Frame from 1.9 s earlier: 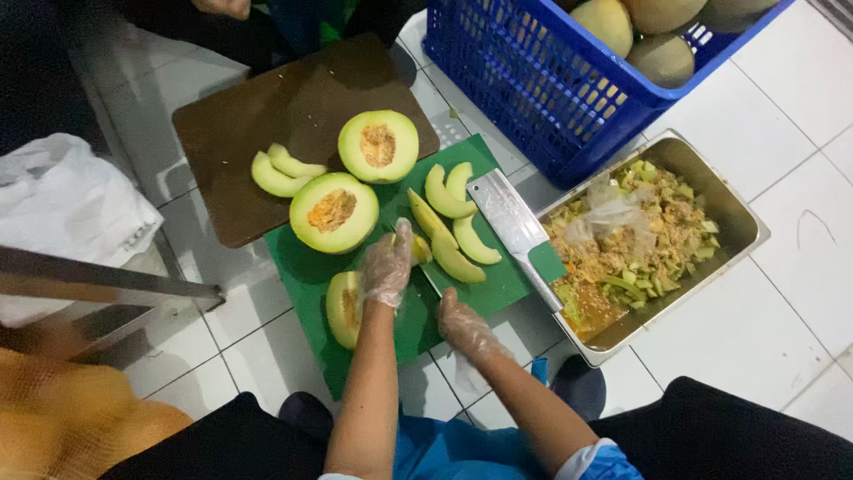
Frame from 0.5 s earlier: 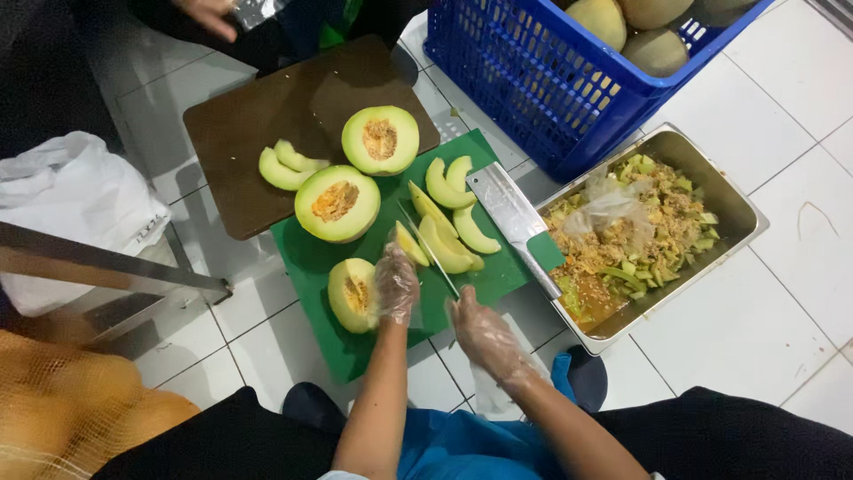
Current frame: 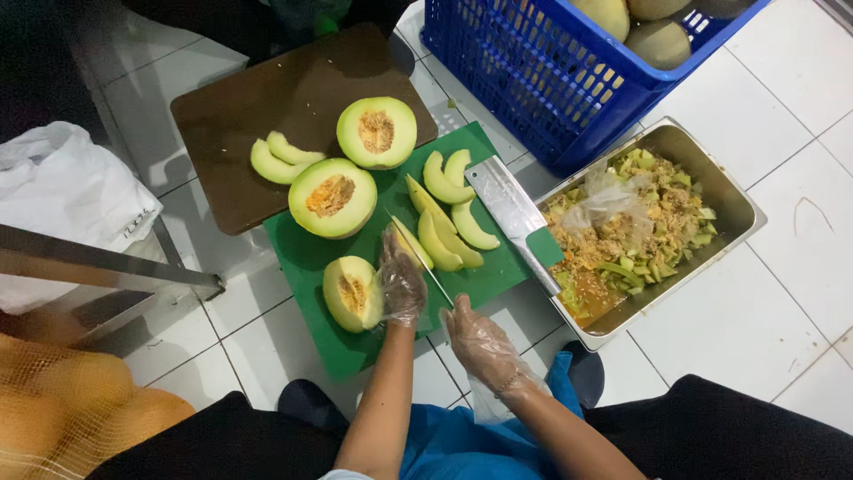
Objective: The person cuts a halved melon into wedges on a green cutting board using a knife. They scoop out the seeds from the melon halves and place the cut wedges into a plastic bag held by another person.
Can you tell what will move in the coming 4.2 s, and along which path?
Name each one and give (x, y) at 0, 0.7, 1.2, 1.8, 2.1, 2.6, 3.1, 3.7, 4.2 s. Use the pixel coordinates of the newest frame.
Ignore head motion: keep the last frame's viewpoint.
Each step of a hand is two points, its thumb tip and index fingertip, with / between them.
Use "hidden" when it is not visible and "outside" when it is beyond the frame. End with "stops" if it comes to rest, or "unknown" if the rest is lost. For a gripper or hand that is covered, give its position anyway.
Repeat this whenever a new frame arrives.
kitchen knife with white handle: (437, 284) (438, 282) (454, 273) (475, 255) (482, 249) (477, 251) (465, 259) (455, 266) (442, 287)
peeled melon wedge: (411, 245) (414, 245) (416, 248) (439, 253) (439, 259) (433, 255) (426, 273) (421, 264) (419, 268)
thin melon slice: hidden (431, 244) (431, 244) (434, 235) (436, 231) (438, 224) (451, 234) (455, 220) (455, 220)
left hand: (405, 253)/(392, 228) (409, 245)/(391, 222) (408, 236)/(391, 210) (436, 233)/(416, 227) (433, 243)/(416, 234) (424, 240)/(416, 231) (424, 251)/(397, 238) (417, 233)/(404, 214) (401, 230)/(405, 225)
right hand: (444, 314)/(460, 306) (444, 318)/(458, 309) (456, 309)/(471, 305) (477, 287)/(489, 282) (490, 284)/(502, 276) (494, 282)/(508, 266) (481, 278)/(491, 282) (467, 299)/(473, 285) (459, 334)/(463, 314)

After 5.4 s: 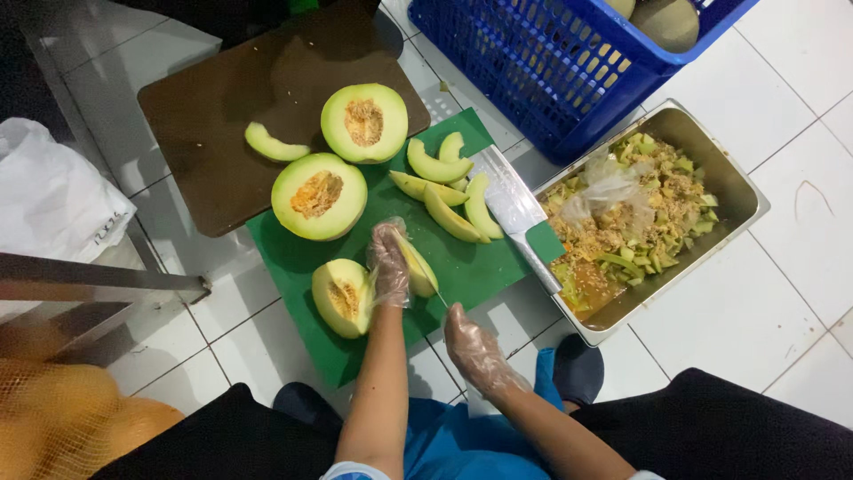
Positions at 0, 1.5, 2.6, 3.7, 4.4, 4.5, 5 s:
kitchen knife with white handle: (436, 291) (433, 276) (443, 249) (439, 243) (420, 244) (415, 233) (422, 246)
peeled melon wedge: (416, 267) (409, 250) (420, 238) (417, 229) (417, 232) (418, 229) (407, 222)
left hand: (390, 229)/(397, 227) (417, 288)/(387, 232) (442, 261)/(403, 212) (440, 226)/(397, 208) (414, 217)/(405, 218) (409, 213)/(410, 226) (397, 219)/(384, 202)
right hand: (452, 327)/(458, 322) (447, 311)/(451, 305) (471, 285)/(475, 283) (457, 260)/(461, 267) (433, 272)/(438, 265) (432, 270)/(435, 252) (431, 252)/(432, 248)

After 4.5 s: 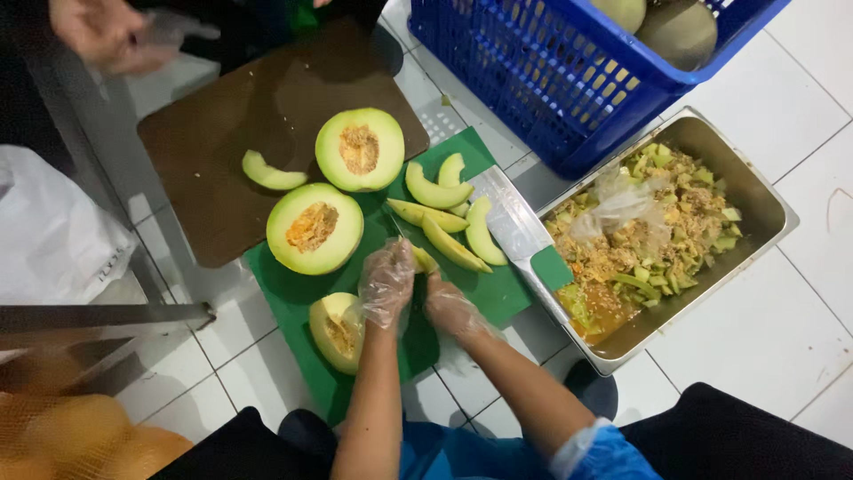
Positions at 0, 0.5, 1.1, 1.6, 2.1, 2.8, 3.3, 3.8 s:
kitchen knife with white handle: (416, 256) (423, 270) (432, 287) (427, 281) (425, 281) (413, 258) (415, 263) (416, 267)
peeled melon wedge: (416, 259) (407, 245) (406, 261) (405, 268) (386, 243) (404, 265) (391, 256) (392, 261)
thin melon slice: hidden (431, 247) (439, 273) stops
left hand: (405, 243)/(407, 254) (397, 243)/(383, 224) (408, 244)/(383, 227) (399, 278)/(396, 275) (401, 243)/(369, 239) (425, 280)/(393, 268) (406, 266)/(385, 242) (410, 275)/(396, 260)
right hand: (434, 295)/(436, 275) (432, 276)/(434, 270) (448, 312)/(447, 311) (448, 311)/(452, 306) (450, 322)/(449, 301) (428, 282)/(432, 285) (429, 282)/(432, 284) (433, 293)/(434, 289)

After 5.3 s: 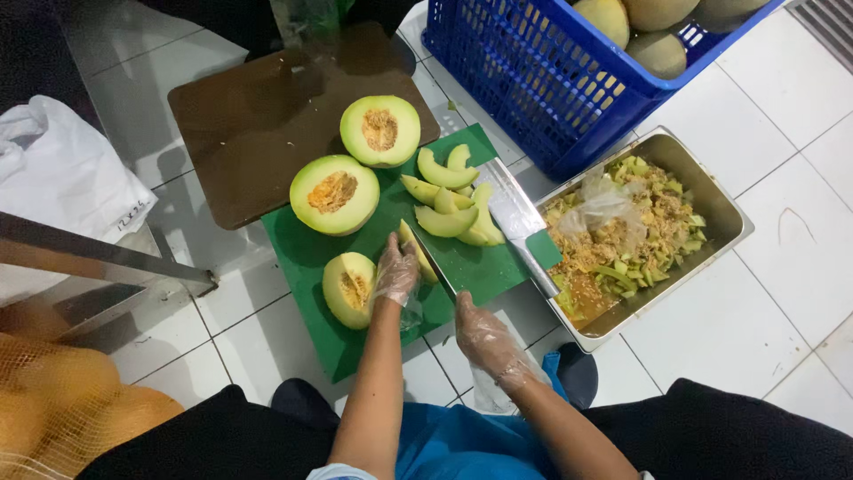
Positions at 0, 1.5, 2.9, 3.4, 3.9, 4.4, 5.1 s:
kitchen knife with white handle: (444, 279) (448, 275) (448, 271) (448, 265) stops
peeled melon wedge: (417, 253) (429, 264) (415, 239) (420, 242) (424, 243) (433, 246) (431, 258)
left hand: (411, 243)/(392, 232) (434, 250)/(414, 241) (368, 208)/(416, 201) (375, 212)/(408, 206) (381, 216)/(417, 208) (393, 227)/(434, 225) (387, 213)/(424, 221)

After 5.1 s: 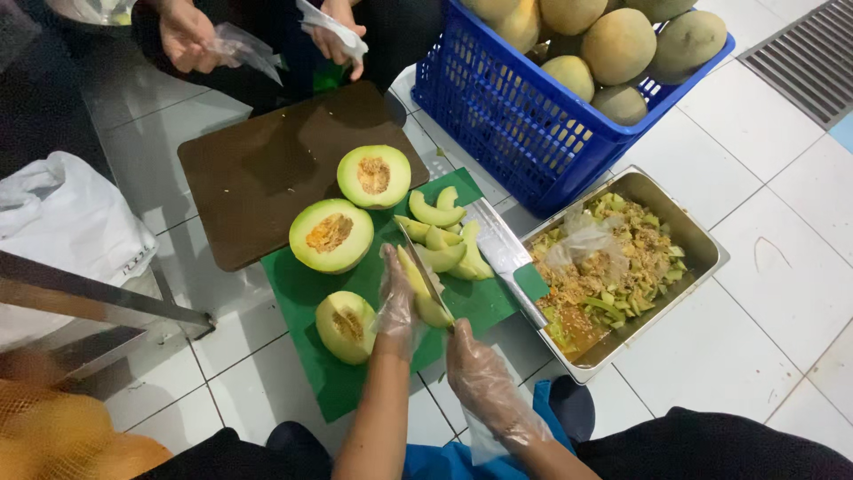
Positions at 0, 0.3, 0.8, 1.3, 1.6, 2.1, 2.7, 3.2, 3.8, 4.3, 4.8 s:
kitchen knife with white handle: (436, 293) (434, 296) (432, 290) (420, 284) (413, 285) (413, 288) (407, 287) (407, 289) (406, 291) (407, 298) (412, 299)
peeled melon wedge: (424, 289) (422, 289) (427, 296) (419, 296) (413, 290) (408, 282) (418, 286) (410, 290) (396, 295) stops
left hand: (382, 248)/(416, 255) (383, 252)/(417, 260) (393, 261)/(423, 267) (399, 279)/(401, 299) (430, 286)/(411, 290) (421, 270)/(408, 292) (414, 266)/(404, 294) (397, 273)/(393, 260) (395, 284)/(387, 298) (397, 291)/(388, 305) (385, 279)/(363, 275)
right hand: (450, 342)/(459, 332) (453, 340)/(454, 349) (447, 341)/(456, 324) (441, 332)/(446, 317) (431, 324)/(434, 317) (435, 326)/(437, 319) (422, 320)/(427, 314) (426, 324)/(429, 311) (430, 320)/(431, 310) (425, 314)/(425, 318) (433, 323)/(431, 321)

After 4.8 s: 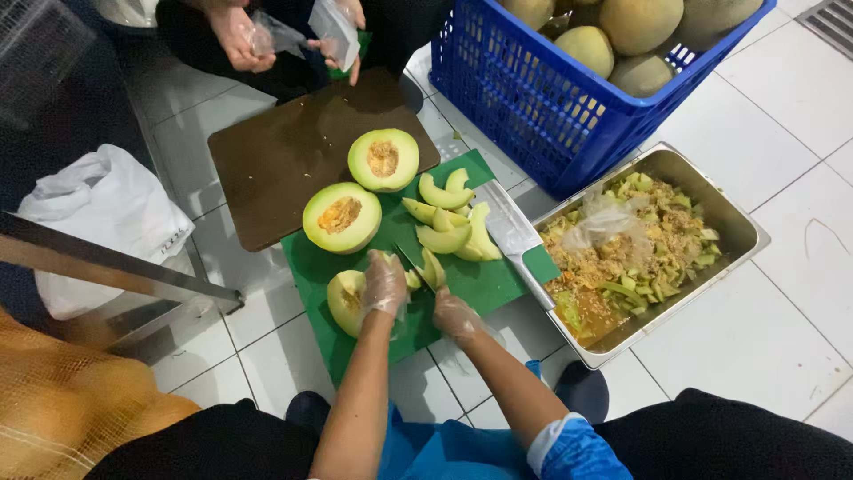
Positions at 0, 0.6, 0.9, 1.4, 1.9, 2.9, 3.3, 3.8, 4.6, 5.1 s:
kitchen knife with white handle: (424, 279) (429, 291) (428, 295) (441, 273) (439, 275) (486, 238) (485, 236) (417, 259) (444, 277) (444, 277)
peeled melon wedge: (405, 276) (404, 283) (389, 253) (406, 268) (426, 268) (424, 227) (406, 221) stops
thin melon slice: (433, 269) (433, 269) (452, 280) (469, 268) (475, 268) (459, 254) (448, 249) stops
left hand: (396, 258)/(376, 255) (419, 284)/(399, 283) (400, 253)/(382, 254) (411, 278)/(392, 258) (422, 288)/(416, 270) (439, 249)/(422, 229) (433, 254)/(417, 231) (311, 249)/(308, 249) (346, 277)/(332, 283) (358, 277)/(349, 279)
right hand: (444, 303)/(443, 301) (454, 315)/(453, 311) (451, 319)/(450, 317) (452, 295)/(459, 284) (445, 307)/(454, 300) (460, 265)/(504, 240) (468, 256)/(506, 237) (435, 288)/(432, 265) (451, 267)/(445, 254) (440, 209)/(438, 204)

